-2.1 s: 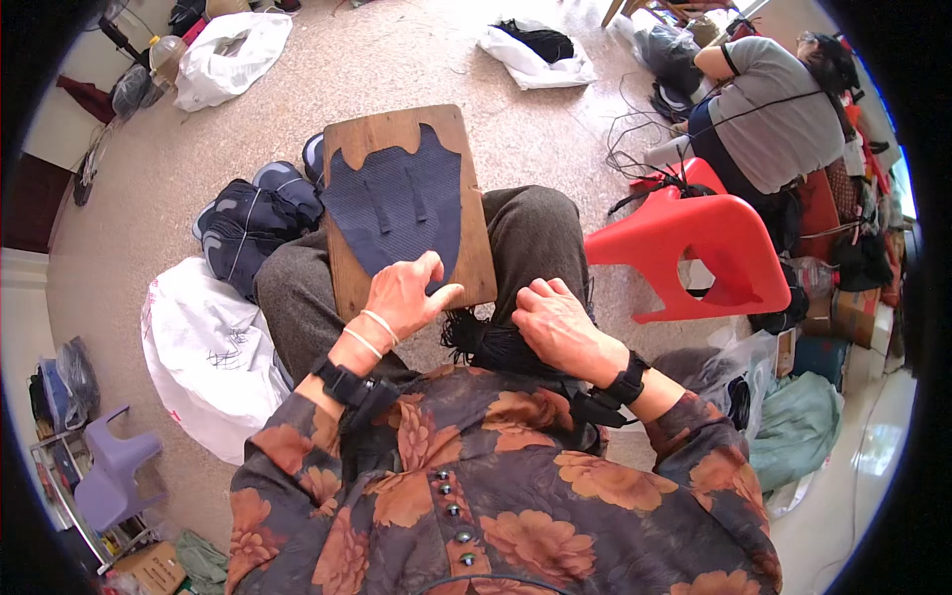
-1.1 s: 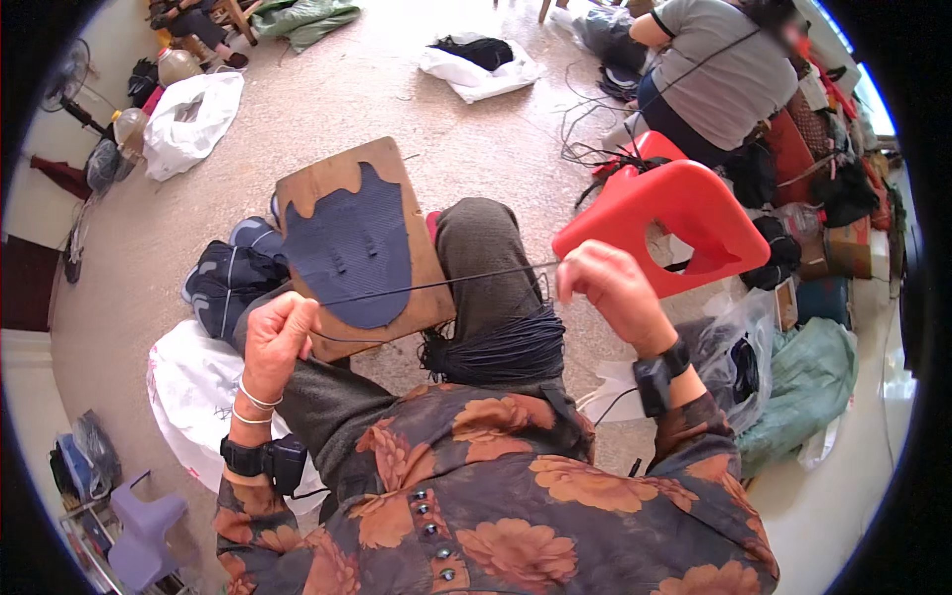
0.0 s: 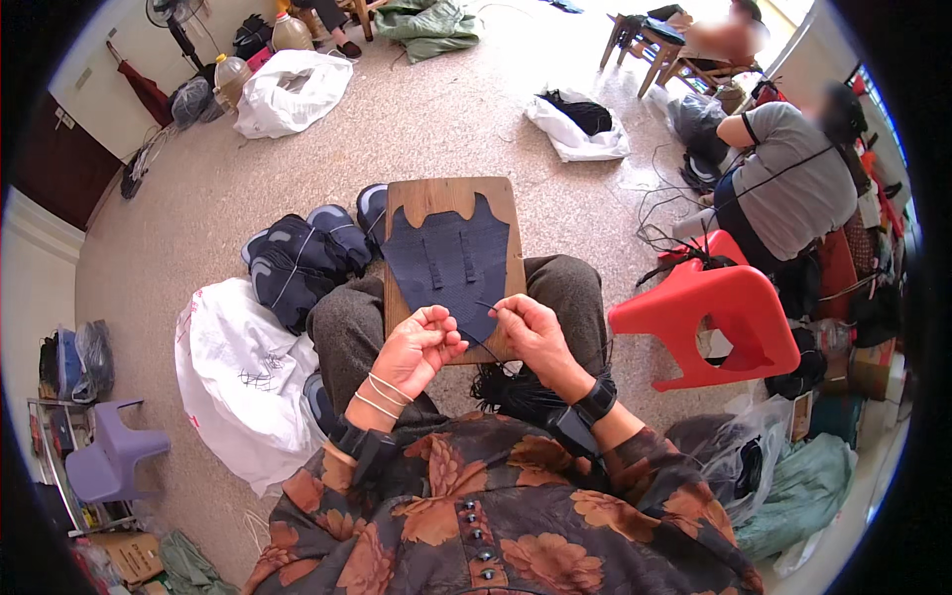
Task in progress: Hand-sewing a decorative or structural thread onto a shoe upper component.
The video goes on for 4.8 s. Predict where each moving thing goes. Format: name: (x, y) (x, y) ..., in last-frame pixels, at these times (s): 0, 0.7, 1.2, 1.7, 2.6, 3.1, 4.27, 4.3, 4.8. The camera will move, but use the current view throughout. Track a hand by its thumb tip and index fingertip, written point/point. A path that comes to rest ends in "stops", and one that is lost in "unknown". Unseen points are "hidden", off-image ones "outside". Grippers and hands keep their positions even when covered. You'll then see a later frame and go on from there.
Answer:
thin black cord: (482, 347) (460, 324) (461, 325) (472, 325) (466, 319) (465, 317) (468, 306) stops
left hand: (442, 327)/(445, 310) (447, 311)/(443, 291) (450, 318)/(456, 318) (459, 328)/(463, 321) (464, 339)/(469, 334) (459, 335)/(465, 339) (456, 340)/(461, 342) stops
right hand: (500, 309)/(491, 313) (460, 328)/(456, 337) (462, 329)/(455, 335) (489, 334)/(482, 324) (484, 336)/(485, 333) (483, 336)/(486, 333) (485, 343)/(488, 338) stops

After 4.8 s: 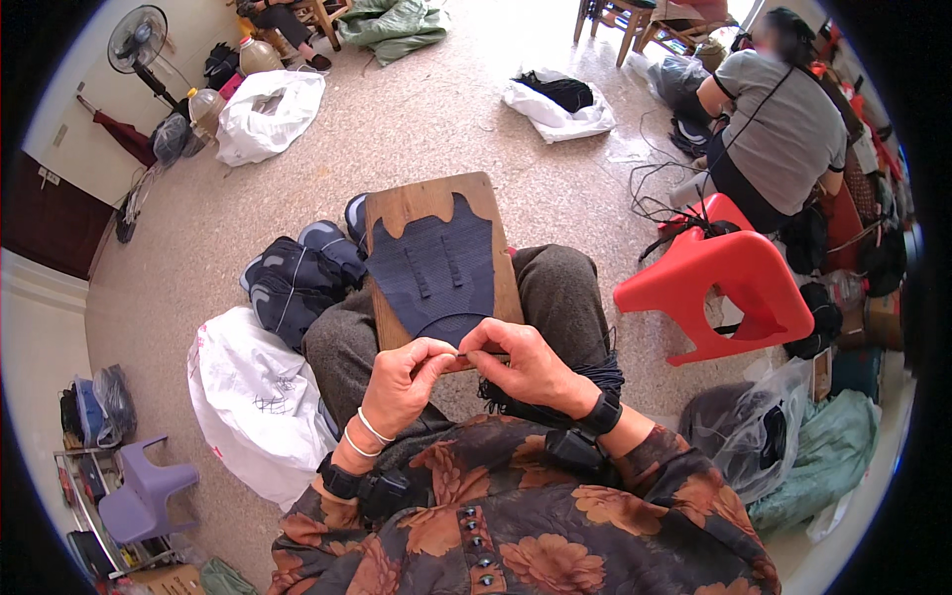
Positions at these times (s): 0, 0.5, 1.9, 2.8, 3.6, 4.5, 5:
thin black cord: (451, 315) (452, 314) (452, 315) (492, 347) (476, 342) (453, 334) (449, 327)
small metal needle: (457, 356) (458, 354) (458, 356) hidden (470, 292) (462, 304) (454, 315)
left hand: (450, 357)/(456, 356) (452, 353)/(456, 354) (454, 355)/(456, 352) (431, 309)/(456, 308) (483, 349)/(496, 363) (431, 325)/(433, 308) (425, 330)/(430, 326)
right hand: (472, 355)/(472, 350) (469, 354)/(468, 348) (473, 353)/(470, 351) (533, 297)/(518, 281) (480, 309)/(462, 319) (461, 323)/(455, 328) (458, 328)/(449, 338)

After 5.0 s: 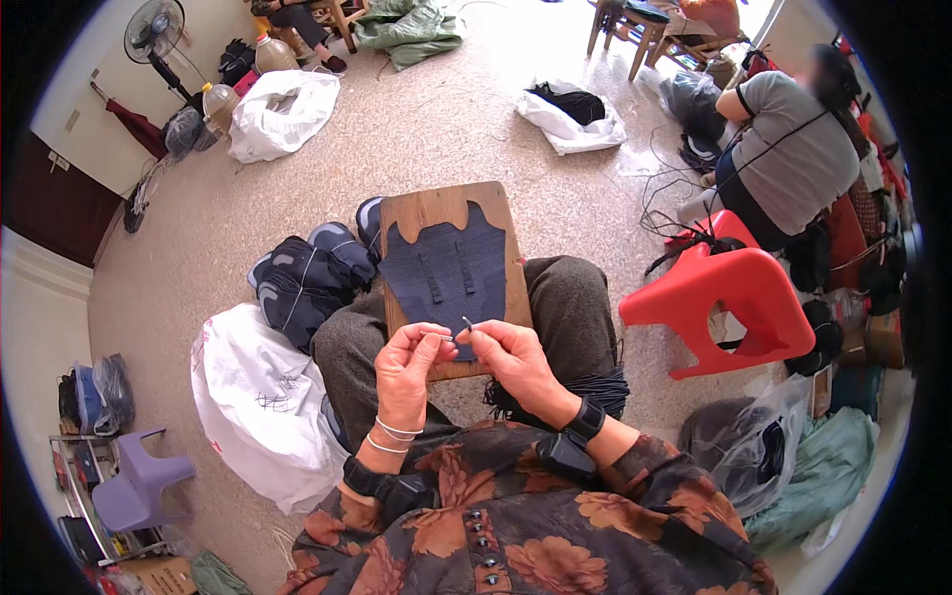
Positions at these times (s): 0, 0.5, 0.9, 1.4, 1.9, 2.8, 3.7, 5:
thin black cord: (461, 333) (460, 344) (458, 345) (456, 345) (460, 348) (465, 352) (466, 349) (466, 362)
small metal needle: (467, 321) (461, 331) (462, 325) (460, 325) (464, 325) (468, 331) (464, 328) (480, 302)
right hand: (470, 334)/(461, 344) (464, 351)/(460, 354) (464, 352)/(461, 353) (458, 351)/(455, 354) (466, 357)/(451, 347) (475, 350)/(472, 357) (473, 348)/(470, 355) (481, 327)/(482, 330)

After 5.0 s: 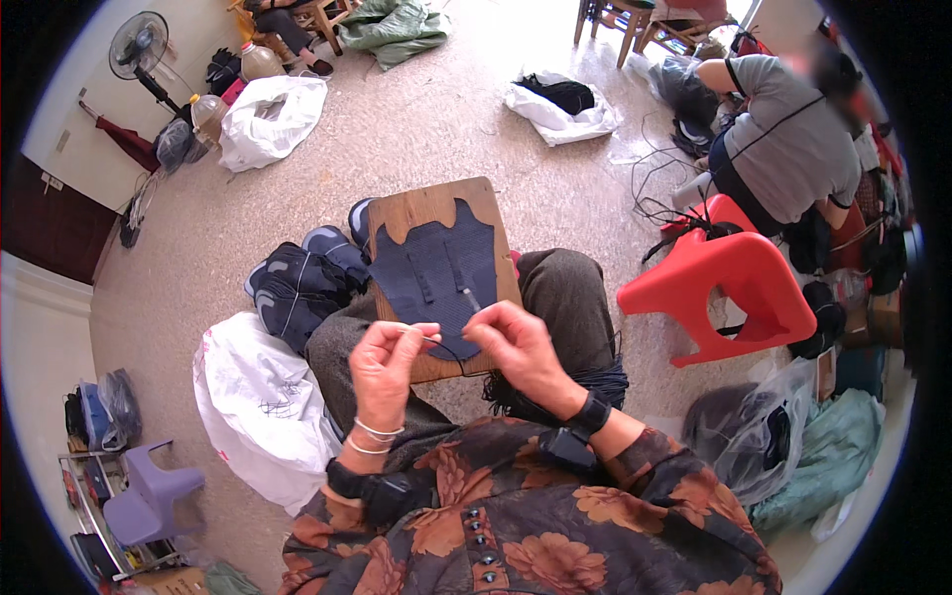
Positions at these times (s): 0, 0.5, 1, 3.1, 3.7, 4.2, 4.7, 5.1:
navy fabric shoe upper: (436, 272) (436, 272) (444, 271) (449, 291) stops
thin black cord: (460, 361) (446, 318) (475, 285) (475, 301) (446, 309) (435, 310) (447, 307) (448, 305)
small metal needle: (472, 300) (520, 256) (466, 286) (460, 301) (438, 311) stops
left hand: (415, 328)/(418, 331) (350, 262)/(354, 263) (451, 291)/(446, 290) (429, 307)/(426, 301) (428, 318)/(421, 318) stops
right hand: (473, 326)/(475, 329) (530, 264)/(534, 265) (484, 283)/(488, 281) (490, 304)/(485, 293) (472, 314)/(452, 298) (464, 326)/(446, 302) (464, 325)/(448, 294) (464, 320)/(451, 291)

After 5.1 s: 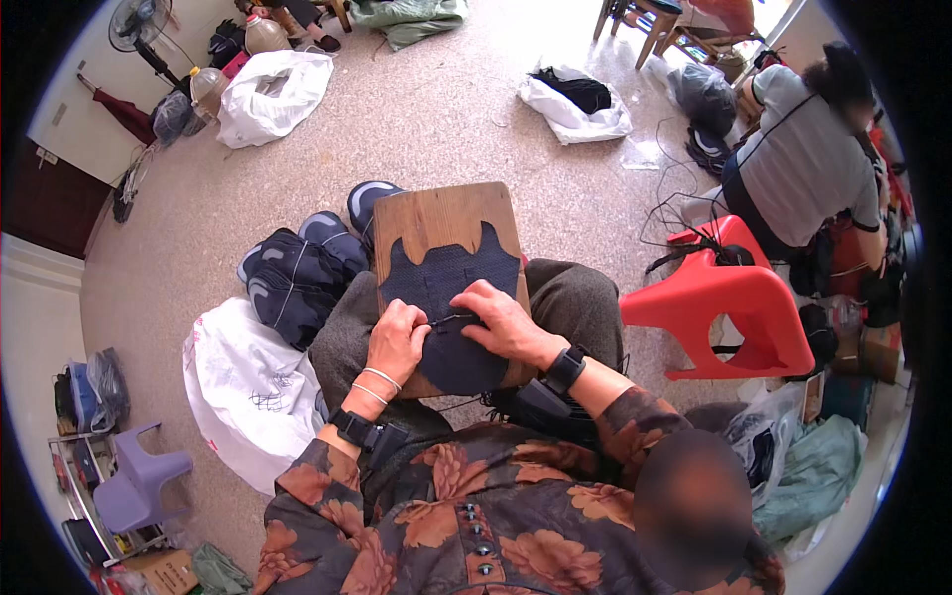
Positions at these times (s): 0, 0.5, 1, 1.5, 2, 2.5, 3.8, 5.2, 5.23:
thin black cord: (451, 317) (456, 314) (471, 322) (477, 322) (481, 324) (479, 330) hidden (458, 330) (457, 330)
left hand: (428, 327)/(423, 327) (430, 321)/(426, 320) (463, 325)/(461, 316) (468, 326)/(465, 317) (468, 323)/(468, 316) (461, 330)/(469, 321) (465, 327)/(464, 317) (427, 341)/(422, 336) (427, 340)/(423, 336)
right hand: (467, 333)/(454, 304) (475, 324)/(461, 306) (489, 323)/(492, 314) (493, 324)/(497, 321) (493, 329)/(490, 318) (492, 329)/(495, 323) (490, 324)/(492, 322) (486, 321)/(472, 322) (488, 321)/(474, 321)

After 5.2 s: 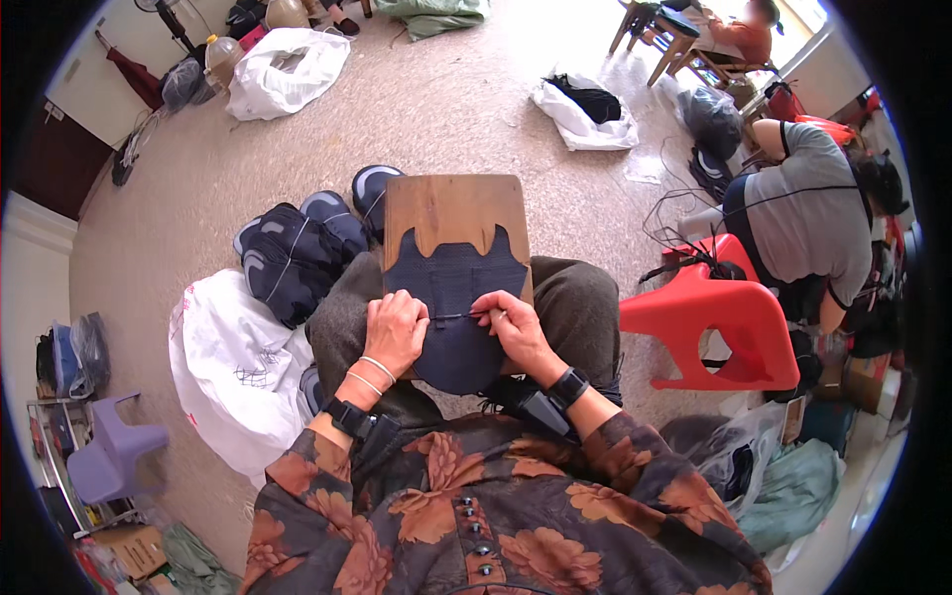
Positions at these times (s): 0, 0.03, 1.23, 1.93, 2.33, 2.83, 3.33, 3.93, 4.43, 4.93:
thin black cord: (458, 315) (457, 315) (479, 316) (455, 311) (460, 312) (450, 313) (434, 316) (453, 315) stops
left hand: (426, 324)/(422, 319) (426, 323)/(423, 319) (427, 316)/(425, 312) (438, 372)/(446, 375) (434, 365)/(440, 371) (414, 318)/(407, 310) (420, 329)/(412, 324) (427, 323)/(422, 317) (432, 317)/(428, 314) (437, 317)/(435, 315)
right hand: (487, 309)/(473, 309) (489, 309)/(475, 308) (486, 389)/(480, 373) (484, 381)/(474, 363) (481, 359)/(473, 356) (483, 351)/(483, 341) (461, 319)/(459, 306) (505, 289)/(513, 282) (463, 319)/(464, 310) (458, 319)/(466, 311)

